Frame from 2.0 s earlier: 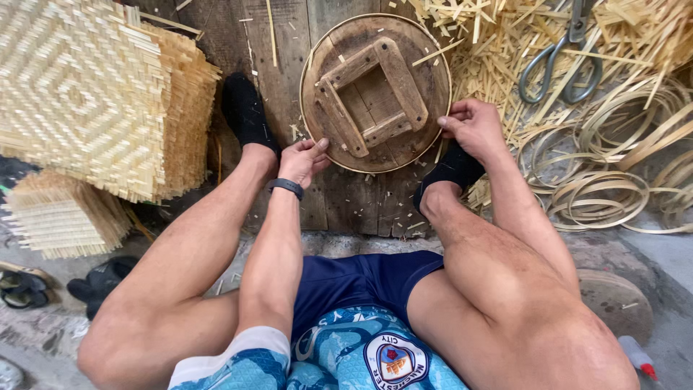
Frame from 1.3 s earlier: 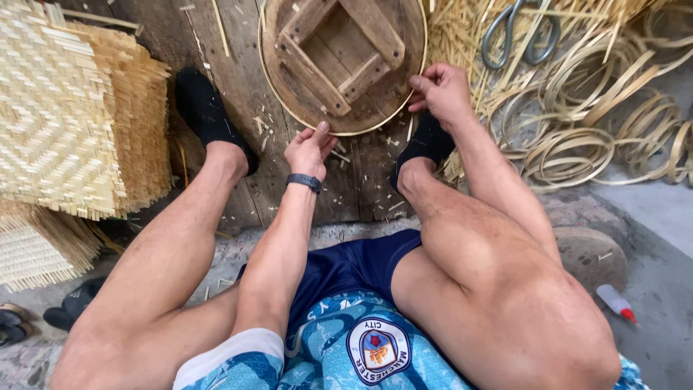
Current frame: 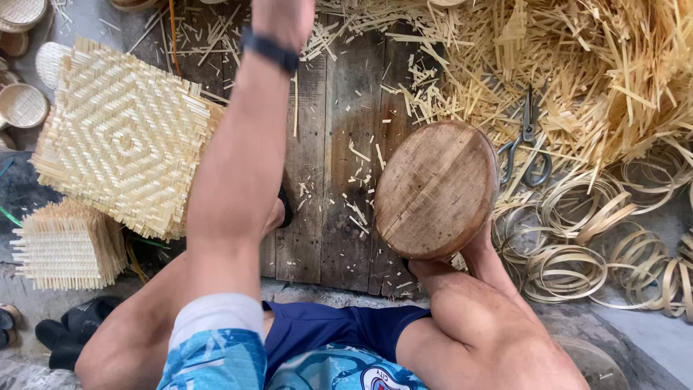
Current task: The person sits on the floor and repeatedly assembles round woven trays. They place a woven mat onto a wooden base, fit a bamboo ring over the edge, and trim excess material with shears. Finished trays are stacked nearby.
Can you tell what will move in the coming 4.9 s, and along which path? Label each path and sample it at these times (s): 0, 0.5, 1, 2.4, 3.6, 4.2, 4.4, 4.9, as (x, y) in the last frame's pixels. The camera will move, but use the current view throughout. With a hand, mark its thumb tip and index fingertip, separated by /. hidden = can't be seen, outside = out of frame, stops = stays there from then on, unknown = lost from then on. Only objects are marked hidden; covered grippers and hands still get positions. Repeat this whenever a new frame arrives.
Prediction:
round wooden mold: (435, 190) (411, 148) (398, 130) hidden hidden hidden hidden hidden
square woven bamboo mat: (125, 141) (126, 137) (104, 134) (379, 142) (402, 133) (438, 126) stops
right hand: (486, 169)/(461, 151) (460, 169)/(442, 156) (441, 174)/(428, 173) (379, 182)/(380, 148) (622, 226)/(661, 234) (682, 242)/outside outside (621, 270)/(632, 267)

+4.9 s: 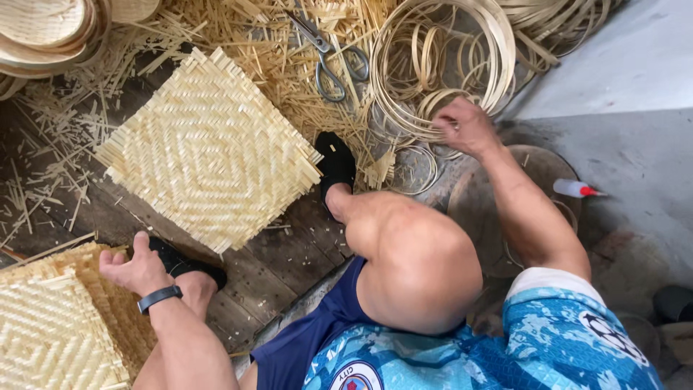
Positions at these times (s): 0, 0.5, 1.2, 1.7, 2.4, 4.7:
square woven bamboo mat: (211, 152) (211, 152) (211, 152) (211, 152) (211, 152) (254, 186)
large bamboo ring: hidden hidden hidden (460, 64) (112, 232) (237, 180)
bundle of large bamboo rings: (442, 65) (450, 74) (434, 81) stops
left hand: (144, 235)/(111, 250) (133, 240)/(105, 254) (137, 248)/(112, 259) (132, 231)/(97, 235) outside/(6, 256) (183, 219)/(175, 219)
right hand: (434, 125)/(438, 116) (450, 119)/(453, 114) (451, 42)/(459, 22) (405, 57)/(405, 50) (138, 166)/(174, 164) unknown

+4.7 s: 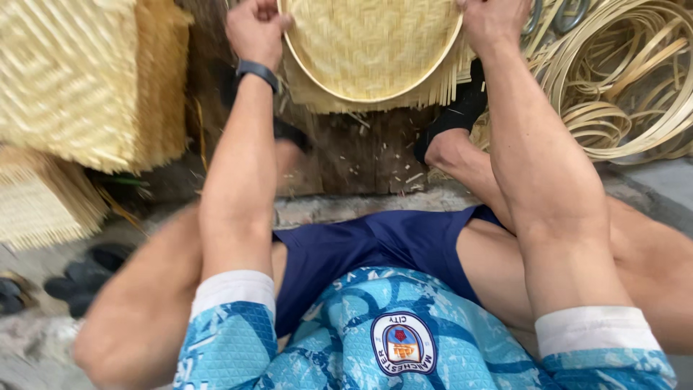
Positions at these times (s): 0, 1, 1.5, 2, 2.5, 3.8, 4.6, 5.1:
square woven bamboo mat: (371, 38) (378, 44) (395, 6) outside outside outside outside outside
large bamboo ring: (371, 16) (375, 31) outside outside outside outside outside outside
left hand: (284, 13)/(275, 7) (291, 29)/(284, 20) unknown

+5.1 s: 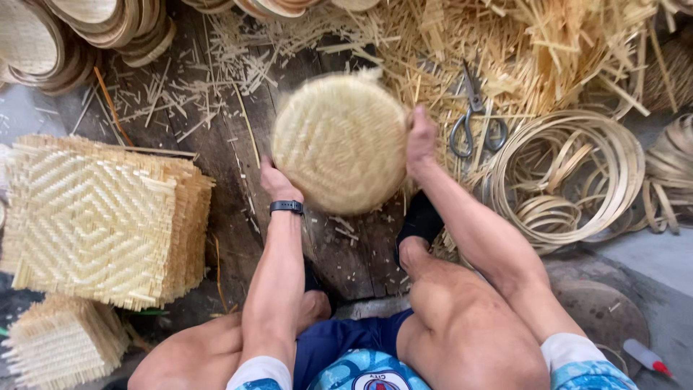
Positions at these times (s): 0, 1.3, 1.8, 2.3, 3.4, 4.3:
square woven bamboo mat: (340, 143) (349, 152) (353, 151) (341, 148) (337, 148) (355, 145)
metal shears: (475, 112) (475, 112) (474, 94) (467, 108) (440, 135) (409, 115)
left hand: (255, 151)/(272, 143) (335, 164)/(296, 141) (332, 155)/(275, 135) (386, 146)/(329, 125) (379, 167)/(363, 123) (379, 174)/(364, 126)
right hand: (423, 102)/(408, 118) (366, 154)/(362, 127) (447, 133)/(473, 115) (456, 138)/(473, 127) (438, 156)/(455, 139) (430, 125)/(438, 104)

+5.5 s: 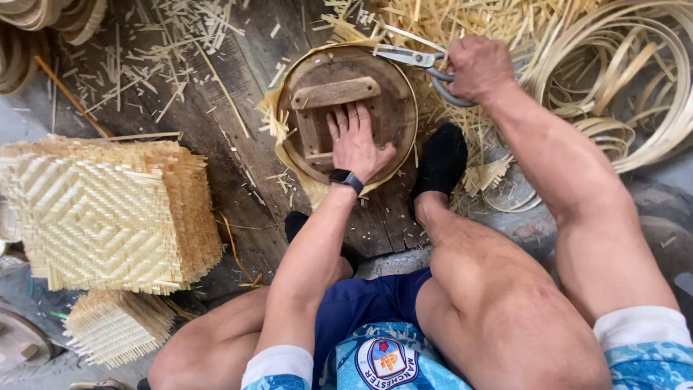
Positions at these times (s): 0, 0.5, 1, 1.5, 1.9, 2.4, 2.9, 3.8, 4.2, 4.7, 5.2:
round wooden mold: (346, 115) (344, 118) (340, 122) (333, 123) (334, 119) (334, 118) (336, 120) (342, 111) (339, 116) (343, 121) (340, 124)
square woven bamboo mat: (342, 119) (339, 121) (334, 122) (326, 121) (329, 117) (330, 114) (335, 115) (342, 107) (339, 114) (343, 121) (340, 124)
large bamboo ring: (346, 115) (344, 118) (340, 122) (333, 123) (334, 119) (334, 118) (336, 120) (342, 111) (339, 116) (343, 121) (340, 124)
left hand: (391, 145)/(358, 102) (375, 164)/(360, 112) (372, 146)/(343, 106) (380, 134)/(330, 92) (379, 147)/(344, 94) (367, 165)/(363, 106) (378, 139)/(339, 102) (387, 150)/(357, 101) (376, 166)/(360, 114) (358, 183)/(366, 131) (339, 189)/(362, 141)
right hand: (445, 71)/(464, 68) (447, 74)/(460, 62) (441, 75)/(461, 63) (441, 78)/(457, 69) (432, 72)/(448, 65) (432, 77)/(457, 65) (430, 77)/(457, 59) (448, 76)/(459, 65) (441, 72)/(451, 60) (445, 79)/(458, 62) (443, 65)/(457, 59)

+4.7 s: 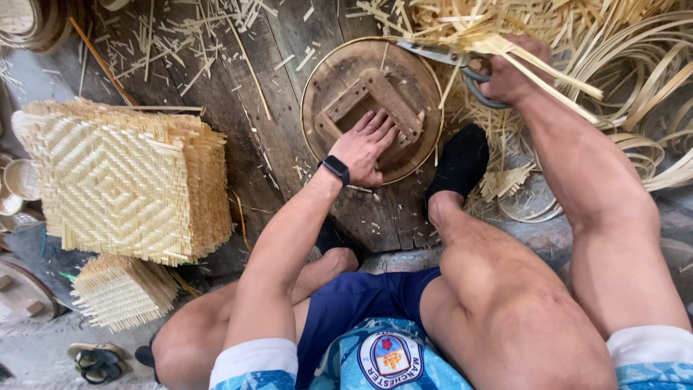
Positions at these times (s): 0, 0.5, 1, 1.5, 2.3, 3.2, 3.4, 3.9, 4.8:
round wooden mold: (371, 110) (368, 113) (371, 112) (373, 115) (377, 111) (378, 108) (375, 114) (379, 91) (396, 75)
square woven bamboo mat: (371, 110) (368, 113) (371, 112) (373, 115) (377, 111) (378, 108) (375, 114) (379, 91) (364, 51)
large bamboo ring: (371, 110) (368, 113) (371, 112) (373, 115) (377, 111) (378, 108) (375, 114) (379, 91) (372, 58)
metal shears: (459, 62) (450, 53) (433, 51) (537, 109) (516, 42) (517, 54) stops
left hand: (380, 175)/(393, 123) (360, 179)/(388, 133) (348, 182)/(385, 141) (359, 177)/(387, 145) (379, 59)/(380, 58) (326, 65)/(317, 70) (315, 92)/(311, 91) (352, 163)/(347, 158) (322, 141)/(303, 118)
right hand: (482, 76)/(497, 58) (481, 60)/(496, 55) (450, 75)/(470, 59) (533, 125)/(551, 126) (501, 82)/(520, 65) (439, 117)/(446, 113) (440, 120)/(444, 114) (446, 111)/(449, 104) (373, 95)/(382, 69)

